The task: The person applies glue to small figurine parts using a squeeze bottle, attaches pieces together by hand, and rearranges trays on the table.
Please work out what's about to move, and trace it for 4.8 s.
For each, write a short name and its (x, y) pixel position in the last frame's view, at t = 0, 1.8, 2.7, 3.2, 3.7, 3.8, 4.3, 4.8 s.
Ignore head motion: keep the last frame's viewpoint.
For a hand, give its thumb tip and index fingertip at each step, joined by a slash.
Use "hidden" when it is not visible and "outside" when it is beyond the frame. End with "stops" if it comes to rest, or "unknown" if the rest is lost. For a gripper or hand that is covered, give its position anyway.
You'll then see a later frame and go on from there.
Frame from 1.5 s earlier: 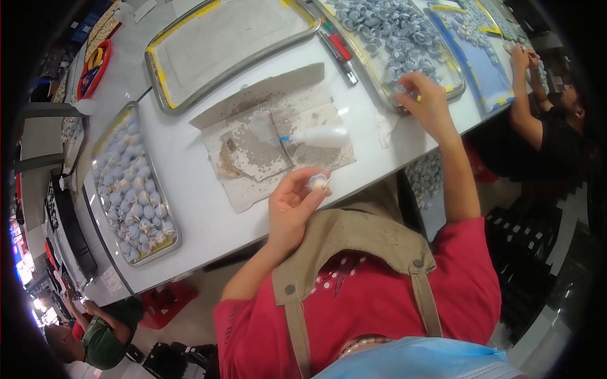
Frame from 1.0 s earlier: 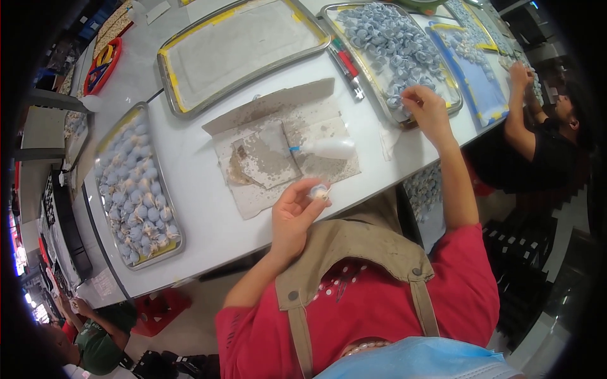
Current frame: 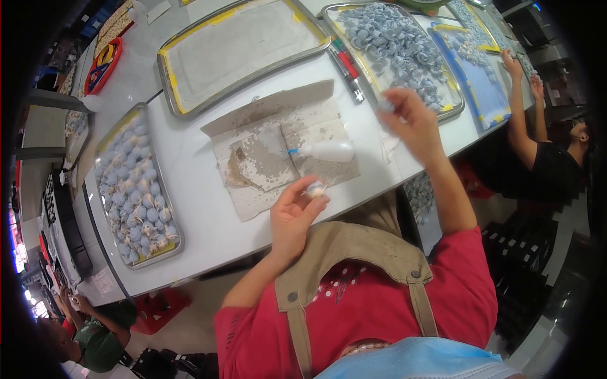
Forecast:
small blue and cream figurine: (316, 189) (328, 208) (296, 217) (119, 197) hidden hidden hidden hidden
small blue shell piece: (386, 106) (331, 209) (297, 219) (118, 196) hidden hidden hidden hidden
small blue and cream figurine: (254, 99) hidden hidden hidden hidden hidden (268, 140) (306, 194)
white glue squeeze bottle with blue tip: (328, 151) (328, 151) (328, 151) (328, 151) (328, 151) (328, 151) (328, 151) (340, 154)
left hand: (322, 201)/(313, 177) (329, 218)/(329, 193) (289, 226)/(287, 206) (129, 196)/(116, 186) (226, 140)/(220, 122) (222, 141)/(217, 124) (267, 149)/(255, 121) (310, 202)/(305, 179)
right hand: (387, 113)/(387, 99) (334, 221)/(316, 191) (304, 223)/(281, 202) (271, 76)/(268, 81) (266, 106)/(250, 104) (266, 105)/(252, 101) (288, 144)/(268, 120) (347, 165)/(346, 143)

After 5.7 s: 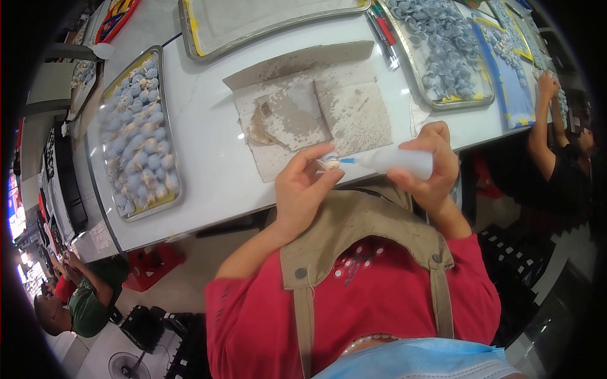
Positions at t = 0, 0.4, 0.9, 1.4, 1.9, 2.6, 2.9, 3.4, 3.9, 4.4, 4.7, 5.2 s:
small blue and cream figurine: (330, 162) (329, 162) (330, 162) (328, 161) (330, 163) (339, 161) (342, 160) (334, 165) (333, 152) (324, 140) (329, 143) (332, 146)
small blue shell piece: hidden hidden hidden hidden (428, 82) hidden hidden hidden hidden (335, 161) (336, 148) (334, 149)
white glue squeeze bottle with blue tip: (398, 162) (394, 162) (399, 161) (394, 125) (371, 103) stops
left hand: (338, 173)/(331, 146) (338, 174)/(331, 148) (335, 170)/(327, 149) (331, 170)/(326, 150) (333, 176)/(326, 151) (342, 173)/(339, 148) (344, 172)/(343, 144) (319, 153)/(338, 140) (304, 147)/(339, 137) (295, 149)/(319, 127) (325, 157)/(324, 128) (325, 157)/(327, 130)
right hand: (386, 168)/(406, 147) (384, 168)/(404, 147) (388, 165)/(406, 147) (390, 126)/(398, 118) (436, 80)/(434, 73) (423, 92)/(418, 80) (364, 167)/(360, 151) (349, 176)/(347, 159) (348, 182)/(332, 171) (350, 171)/(341, 158) (345, 160)/(346, 141) (344, 159)/(350, 145)

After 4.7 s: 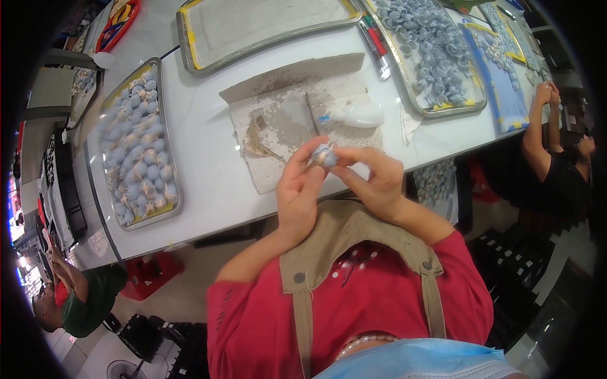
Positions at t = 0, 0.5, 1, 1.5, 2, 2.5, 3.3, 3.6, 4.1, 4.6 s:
small blue and cream figurine: (322, 154) (325, 158) (326, 164) (326, 169) (326, 170) (331, 173) (339, 185) (335, 183) (334, 187) (331, 180)
small blue shell piece: (329, 159) (327, 160) (327, 166) (327, 171) (327, 171) (332, 174) (338, 186) (335, 184) (334, 188) (331, 181)
left hand: (318, 168)/(317, 140) (318, 168)/(320, 142) (327, 174)/(324, 147) (329, 178)/(327, 153) (330, 178)/(328, 156) (334, 181)/(330, 156) (338, 196)/(340, 174) (332, 195)/(337, 169) (339, 200)/(340, 175) (334, 194)/(332, 166)
right hand: (338, 171)/(338, 152) (337, 170)/(342, 157) (342, 174)/(343, 166) (342, 173)/(345, 165) (341, 175)/(343, 170) (344, 177)/(350, 166) (342, 192)/(329, 163) (339, 192)/(327, 160) (342, 192)/(328, 165) (345, 186)/(321, 157)

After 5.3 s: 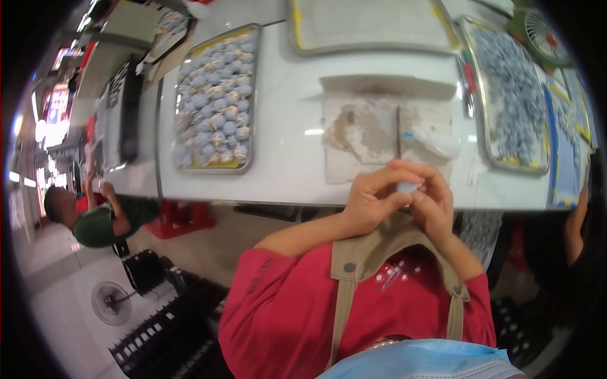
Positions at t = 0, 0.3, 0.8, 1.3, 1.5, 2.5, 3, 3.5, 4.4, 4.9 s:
small blue and cream figurine: (407, 187) (312, 140) hidden hidden hidden hidden hidden hidden hidden hidden
small blue shell piece: (407, 188) (313, 141) hidden hidden hidden hidden hidden hidden hidden hidden
empty metal tray with white liner and yellow tape: (373, 19) (373, 19) (373, 19) (373, 19) (373, 19) (373, 19) (373, 19) (373, 19) outside outside
left hand: (407, 196)/(413, 180) (317, 148)/(307, 131) (192, 119)/(177, 111) (197, 98)/(189, 91) (179, 98)/(172, 94) (222, 86)/(209, 69) (231, 368)/(282, 314) (239, 192)/(256, 183) (204, 36)/(202, 30) (178, 36)/(179, 32)
right hand: (414, 194)/(405, 165) (423, 181)/(425, 156) (435, 172)/(437, 163) (433, 168)/(437, 160) (434, 170)/(437, 165) (444, 169)/(444, 163) (448, 169)/(448, 162) (473, 31)/(469, 24) outside outside

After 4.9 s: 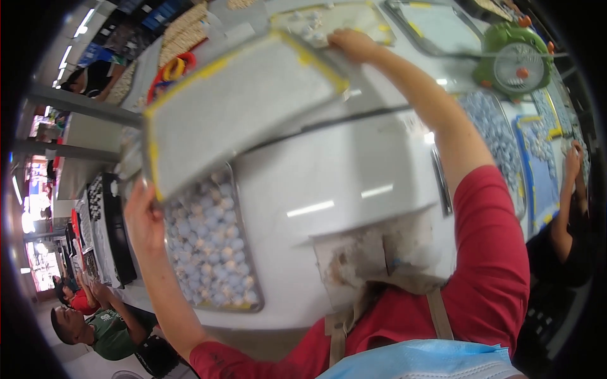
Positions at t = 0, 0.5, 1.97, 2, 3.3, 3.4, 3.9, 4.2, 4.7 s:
empty metal tray with white liner and yellow tape: (237, 109) (218, 72) (318, 25) stops
yellowish tray with a few figurines: (332, 25) (292, 104) (354, 106) (353, 108) (347, 111) (340, 106) (347, 94) (435, 13) hidden
small blue and cream figurine: (293, 119) (293, 119) (293, 119) (293, 119) (289, 124) (288, 123) (284, 107) hidden hidden
left hand: (146, 184)/(146, 173) (199, 76)/(198, 74) (290, 127)/(284, 108) (293, 126)/(288, 107) (282, 123)/(266, 114) (277, 119)/(265, 116) (268, 102)/(276, 97) (161, 7)/outside unknown
right hand: (340, 45)/(330, 41) (356, 100)/(343, 90) (379, 142)/(364, 137) (382, 142)/(367, 135) (414, 103)/(415, 82) (409, 93)/(412, 78) (424, 75)/(417, 71) (493, 22)/(482, 19) unknown

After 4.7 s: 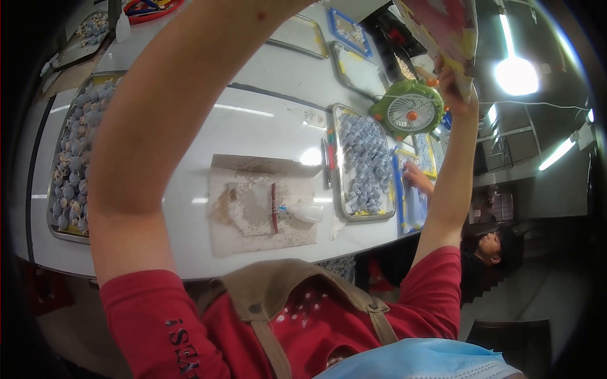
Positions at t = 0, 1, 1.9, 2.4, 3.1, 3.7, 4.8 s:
white glue squeeze bottle with blue tip: (305, 212) (305, 212) (305, 212) (305, 212) (305, 212) (305, 212) (319, 217)
yellowish tray with a few figurines: (441, 33) (262, 87) (261, 98) stops
small blue and cream figurine: hidden (213, 83) (217, 84) (219, 85) (245, 141) (257, 164) (272, 212)
right hand: (464, 62)/(443, 49) (317, 99)/(312, 96) (326, 193)/(323, 184) (318, 206)/(317, 195) (322, 202)/(317, 195) (319, 202)/(314, 198) (309, 227)/(315, 213)

